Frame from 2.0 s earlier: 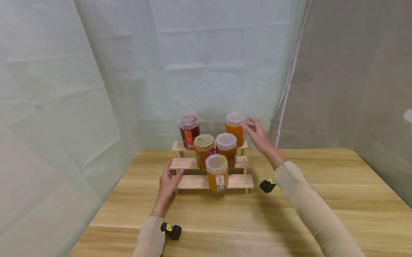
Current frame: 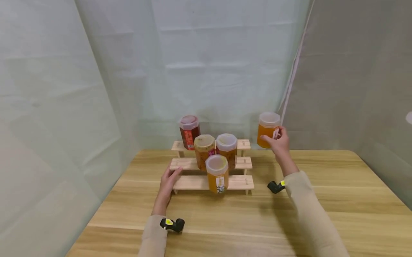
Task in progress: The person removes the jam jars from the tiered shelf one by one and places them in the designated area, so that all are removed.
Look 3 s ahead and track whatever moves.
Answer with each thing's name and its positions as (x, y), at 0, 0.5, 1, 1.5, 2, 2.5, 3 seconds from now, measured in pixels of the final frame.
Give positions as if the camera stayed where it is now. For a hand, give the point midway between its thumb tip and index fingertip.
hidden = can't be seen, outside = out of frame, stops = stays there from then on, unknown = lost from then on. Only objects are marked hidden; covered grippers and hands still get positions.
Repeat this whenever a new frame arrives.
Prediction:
orange jam jar with white lid: (268, 130) (281, 141) (284, 154) (283, 157) (283, 157) (283, 156) (276, 160)
right hand: (262, 131) (275, 142) (278, 155) (279, 158) (278, 159) (277, 155) (277, 128)

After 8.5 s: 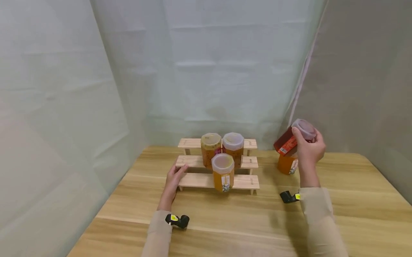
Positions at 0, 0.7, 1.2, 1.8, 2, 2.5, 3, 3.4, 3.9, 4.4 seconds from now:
dark red jam jar: (294, 138) (297, 139) (322, 143) (318, 152) (317, 156) (313, 160) stops
right hand: (297, 127) (302, 128) (326, 133) (319, 141) (318, 146) (311, 150) (313, 150) (318, 146) (309, 136) (265, 133)

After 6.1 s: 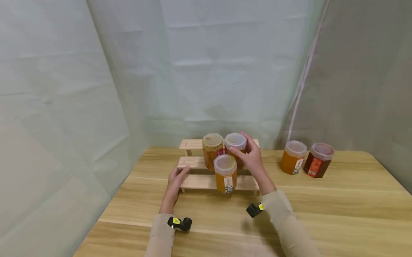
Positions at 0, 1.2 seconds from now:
amber jam jar with white lid: (236, 148) (254, 145)
right hand: (229, 140) (250, 131)

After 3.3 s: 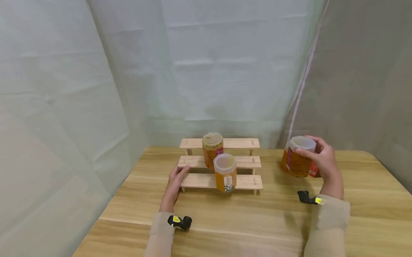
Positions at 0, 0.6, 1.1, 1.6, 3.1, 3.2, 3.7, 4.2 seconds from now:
amber jam jar with white lid: (299, 156) (305, 164) (302, 173) stops
right hand: (296, 144) (300, 152) (299, 162) (299, 163) (297, 145) (291, 144) (266, 141) (230, 137)

